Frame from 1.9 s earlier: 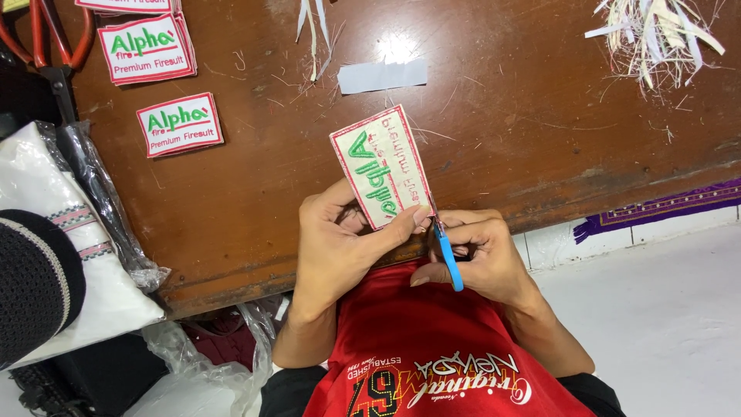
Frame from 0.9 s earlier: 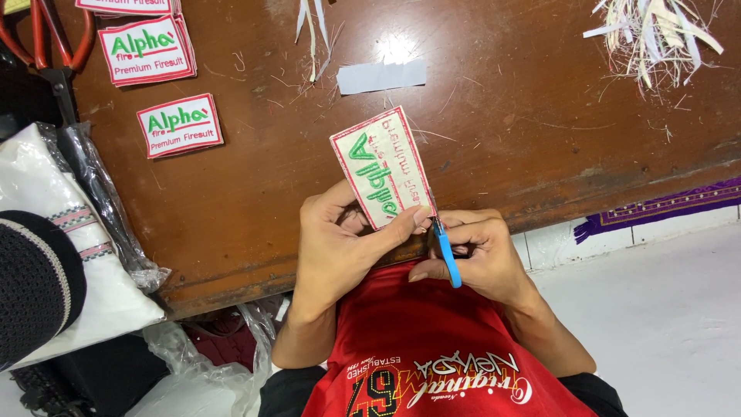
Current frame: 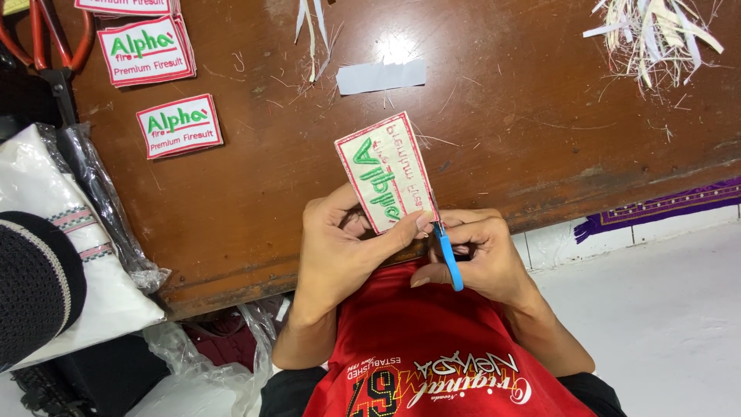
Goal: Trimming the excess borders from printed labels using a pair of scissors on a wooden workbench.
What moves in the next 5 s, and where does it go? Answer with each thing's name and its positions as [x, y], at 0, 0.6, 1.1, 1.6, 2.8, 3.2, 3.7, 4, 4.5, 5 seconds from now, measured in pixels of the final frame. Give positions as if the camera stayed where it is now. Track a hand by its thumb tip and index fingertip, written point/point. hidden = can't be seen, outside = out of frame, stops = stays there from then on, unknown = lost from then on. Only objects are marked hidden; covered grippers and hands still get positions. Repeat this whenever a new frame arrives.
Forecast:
embroidered Alpha label with red border: [389, 173] [388, 172] [387, 173] [390, 178] [394, 183] [393, 181] [399, 186] stops
left hand: [423, 221]/[411, 193] [423, 219]/[411, 194] [421, 213]/[408, 190] [420, 212]/[410, 193] [424, 213]/[416, 197] [422, 213]/[414, 197] [427, 216]/[421, 202] stops

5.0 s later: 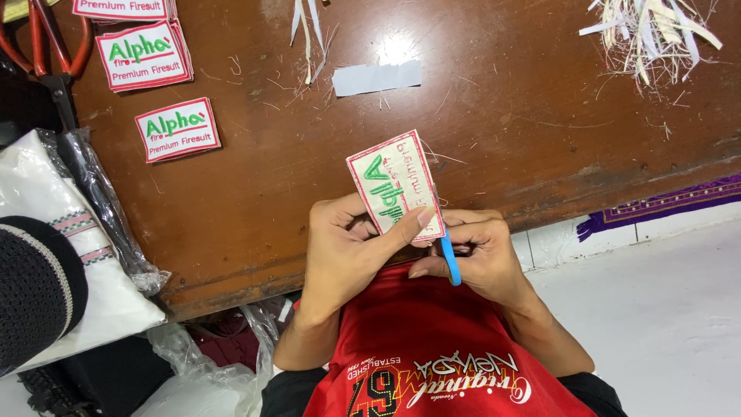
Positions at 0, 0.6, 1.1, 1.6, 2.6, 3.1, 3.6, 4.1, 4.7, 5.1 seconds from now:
embroidered Alpha label with red border: [398, 189] [396, 192] [400, 197] [403, 200] [403, 199] [406, 203] [405, 202] [408, 205] [407, 203] [407, 216]
right hand: [402, 268]/[437, 267] [404, 273]/[438, 273] [396, 273]/[429, 268] [405, 273]/[418, 260] [400, 269]/[413, 256] [404, 272]/[414, 252] [406, 271]/[410, 245] [401, 275]/[409, 247] stops

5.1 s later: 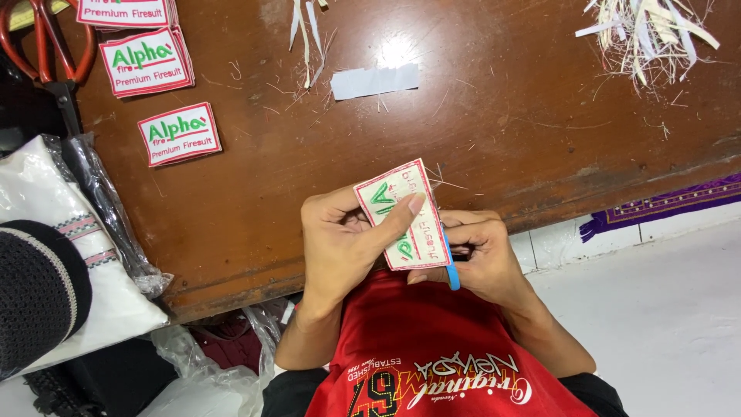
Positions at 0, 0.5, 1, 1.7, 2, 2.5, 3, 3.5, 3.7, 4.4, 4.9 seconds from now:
embroidered Alpha label with red border: [404, 217] [404, 220] [407, 225] [408, 227] [407, 226] [410, 229] [412, 233] stops
left hand: [416, 205]/[407, 196] [412, 206]/[403, 198] [414, 209]/[406, 200] [418, 212]/[411, 201] stops
right hand: [400, 279]/[409, 252] [400, 273]/[409, 251] [403, 267]/[410, 246] [405, 265]/[412, 249] stops

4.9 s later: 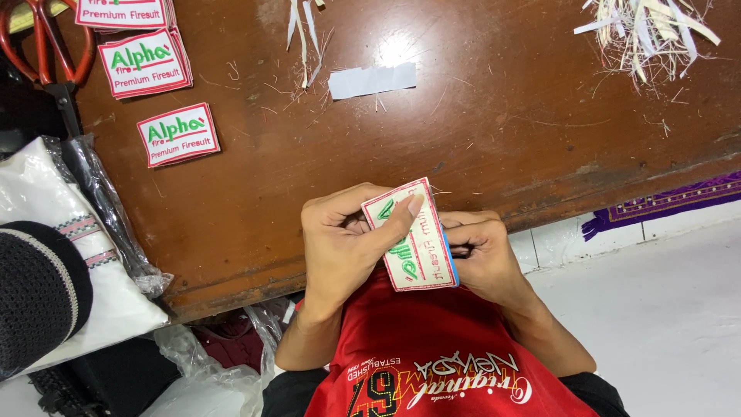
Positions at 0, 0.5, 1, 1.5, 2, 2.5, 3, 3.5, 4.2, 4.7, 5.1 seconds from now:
embroidered Alpha label with red border: [410, 236] [412, 241] [414, 244] [416, 243] [413, 244] [415, 246] [416, 250] stops
left hand: [414, 205]/[409, 206] [416, 210]/[413, 209] [419, 212]/[416, 211] [420, 212]/[416, 211] [420, 203]/[416, 197] [423, 206]/[418, 198] stops
right hand: [407, 265]/[410, 249] [406, 263]/[410, 248] [407, 267]/[409, 247] [408, 262]/[411, 245] [406, 264]/[412, 248] [405, 265]/[409, 251] [409, 262]/[413, 248] [407, 264]/[411, 248] [411, 263]/[414, 246] [409, 265]/[412, 248] [417, 253]/[424, 246]

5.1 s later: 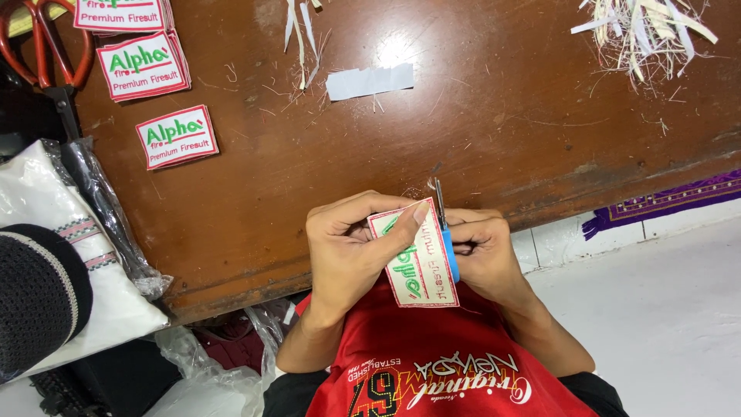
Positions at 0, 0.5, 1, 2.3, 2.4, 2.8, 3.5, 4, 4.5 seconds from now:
embroidered Alpha label with red border: [415, 255] [400, 258] [390, 262] [409, 191] [413, 189] [390, 189] [394, 184] [391, 181] [397, 191]
blue-handled scissors: [446, 228] [445, 234] [447, 237] [524, 181] [528, 177] [503, 178] [507, 184] [505, 185] [499, 181]
left hand: [423, 212]/[420, 203] [420, 220]/[416, 206] [414, 228]/[414, 212] [417, 249]/[432, 236] [419, 248]/[434, 237] [403, 241]/[408, 236] [339, 198]/[339, 153] [374, 209]/[363, 178] [381, 215]/[370, 186]
right hand: [416, 254]/[423, 247] [418, 278]/[435, 271] [422, 282]/[477, 273] [469, 214]/[441, 219] [458, 206]/[451, 221] [427, 204]/[430, 216] [422, 201]/[429, 211] [422, 198]/[430, 207] [417, 193]/[426, 184]

